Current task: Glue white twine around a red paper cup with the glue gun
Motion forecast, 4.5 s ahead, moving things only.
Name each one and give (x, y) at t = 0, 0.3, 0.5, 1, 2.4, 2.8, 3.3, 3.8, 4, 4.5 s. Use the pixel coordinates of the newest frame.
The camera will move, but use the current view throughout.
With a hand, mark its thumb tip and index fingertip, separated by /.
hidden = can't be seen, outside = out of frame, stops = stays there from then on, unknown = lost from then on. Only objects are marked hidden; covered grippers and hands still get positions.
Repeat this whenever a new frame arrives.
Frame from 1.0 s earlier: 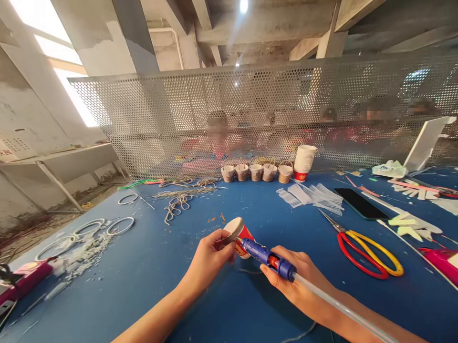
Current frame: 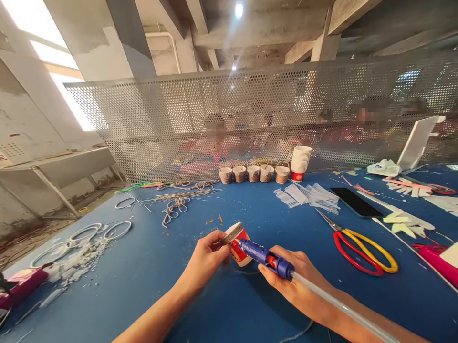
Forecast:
red paper cup: (239, 245) (240, 245) (240, 245) (239, 244) (237, 241) (238, 241) (242, 240) (234, 230) (233, 231) (239, 248)
blue hot glue gun: (268, 258) (273, 251) (272, 252) (272, 254) (278, 244) (280, 222) (278, 228) stops
white twine: (305, 331) (305, 331) (305, 331) (305, 331) (305, 331) (305, 331) (289, 282) (299, 310) hidden (285, 320)
right hand: (262, 263)/(270, 274) (266, 255)/(272, 267) (266, 257)/(272, 270) (264, 259)/(272, 274) (269, 250)/(278, 266) (272, 224)/(272, 230) (286, 271)/(296, 281) (231, 261)/(229, 253) (228, 259)/(229, 258) (244, 234)/(241, 240)

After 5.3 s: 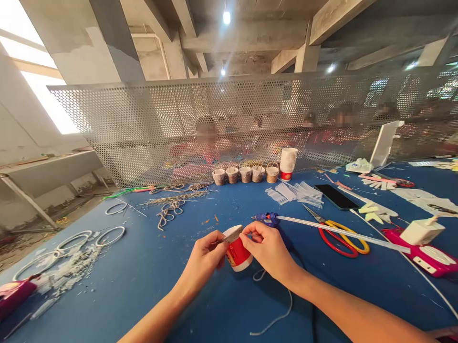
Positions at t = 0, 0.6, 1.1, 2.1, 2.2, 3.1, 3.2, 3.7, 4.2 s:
white twine: (263, 274) (262, 278) (263, 279) (272, 273) (272, 273) (271, 273) (271, 273) (272, 273) (282, 279)
left hand: (228, 245)/(227, 254) (232, 242)/(224, 254) (230, 241)/(224, 256) (229, 244)/(227, 252) (232, 243)/(230, 253) (231, 256)/(236, 260) (229, 260)/(237, 259) (231, 253)/(232, 260) (234, 245)/(234, 252)

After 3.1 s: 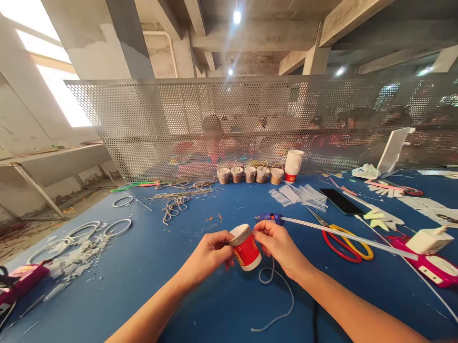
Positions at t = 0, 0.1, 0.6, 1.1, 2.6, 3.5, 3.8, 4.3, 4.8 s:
red paper cup: (245, 248) (246, 247) (244, 245) (245, 243) (237, 228) (241, 230) (244, 229) stops
blue hot glue gun: (275, 219) (275, 219) (275, 219) (275, 219) (275, 219) (287, 220) (289, 234) (288, 239) (283, 241)
white twine: (274, 272) (275, 271) (274, 271) (283, 278) (296, 284) stops
left hand: (235, 252)/(240, 256) (233, 257)/(241, 256) (235, 250)/(236, 257) (239, 242)/(238, 249) (229, 237)/(227, 239) (234, 237)/(232, 238) (239, 234)/(238, 238) stops
right hand: (251, 232)/(255, 236) (252, 232)/(255, 236) (250, 234)/(252, 238) (251, 239)/(249, 243) (269, 304)/(261, 296) (277, 231)/(273, 235) (274, 248)/(278, 254) (272, 255)/(272, 255) (269, 260)/(271, 259)

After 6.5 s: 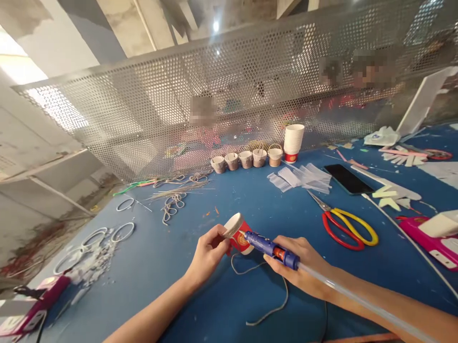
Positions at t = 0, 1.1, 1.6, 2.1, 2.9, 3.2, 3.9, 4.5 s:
red paper cup: (239, 234) (237, 242) (234, 242) (231, 248) (229, 252) (229, 251) (229, 246) (226, 243)
blue hot glue gun: (273, 251) (272, 256) (259, 270) (270, 255) (271, 249) (261, 261) (252, 268) (270, 209)
left hand: (232, 240)/(230, 245) (226, 247)/(226, 250) (223, 251)/(223, 252) (219, 254)/(221, 257) (215, 254)/(215, 258) (217, 253)/(216, 258) (220, 253)/(220, 258) (215, 248)/(216, 251)
right hand: (267, 256)/(275, 262) (265, 259)/(273, 270) (255, 270)/(264, 280) (262, 260)/(273, 271) (262, 259)/(273, 269) (255, 265)/(266, 281) (247, 274)/(260, 286) (261, 211)/(266, 217)

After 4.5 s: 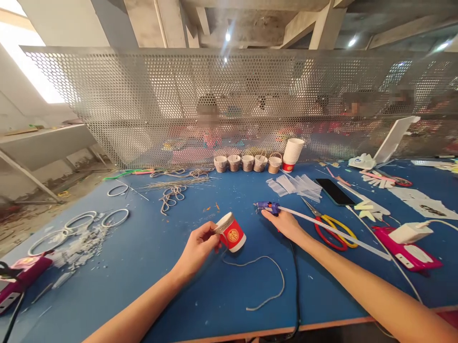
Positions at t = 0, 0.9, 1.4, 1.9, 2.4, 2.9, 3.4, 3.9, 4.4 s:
red paper cup: (231, 233) (231, 228) (233, 231) (234, 239) (236, 244) (237, 246) (239, 246) (242, 248) (237, 238)
white twine: (278, 268) (235, 262) (243, 258) (246, 263) (250, 265) (252, 266) (254, 268) (278, 292) (255, 266)
left hand: (220, 237)/(221, 240) (229, 239)/(227, 246) (229, 242)/(227, 249) (228, 245)/(226, 252) (223, 237)/(224, 253) (226, 238)/(225, 256) (225, 237)/(226, 259) (230, 243)/(230, 261) (228, 241)/(230, 246)
right hand: (262, 209)/(265, 216) (238, 239)/(237, 249) (239, 237)/(240, 243) (242, 235)/(241, 239) (244, 233)/(243, 238) (246, 232)/(245, 241) (244, 232)/(244, 239) (243, 233)/(244, 239) (247, 240)/(243, 243)

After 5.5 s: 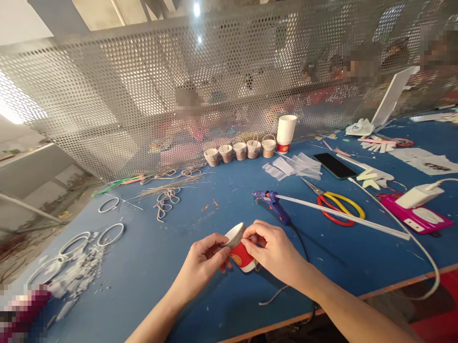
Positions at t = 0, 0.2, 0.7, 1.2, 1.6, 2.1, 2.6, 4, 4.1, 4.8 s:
red paper cup: (240, 248) (239, 247) (237, 242) (230, 230) (235, 230) (232, 228) (231, 227) (233, 230) stops
blue hot glue gun: (270, 200) (270, 200) (270, 200) (270, 200) (271, 200) (271, 227) (264, 241) (265, 244) (268, 237) (269, 235)
white twine: (281, 290) (281, 289) (282, 289) (292, 275) stops
left hand: (233, 247)/(233, 253) (233, 251)/(231, 254) (231, 249)/(226, 256) (222, 240)/(219, 243) (228, 239)/(225, 244) (226, 234)/(224, 240) (226, 234)/(223, 243) (226, 235)/(224, 244) stops
right hand: (247, 240)/(247, 247) (246, 239)/(247, 246) (245, 241)/(247, 247) (279, 254)/(274, 253) (268, 210)/(268, 205) (264, 236)/(270, 241) (258, 249)/(264, 252) (260, 250)/(269, 255) (262, 244)/(271, 250) (263, 241)/(278, 249)

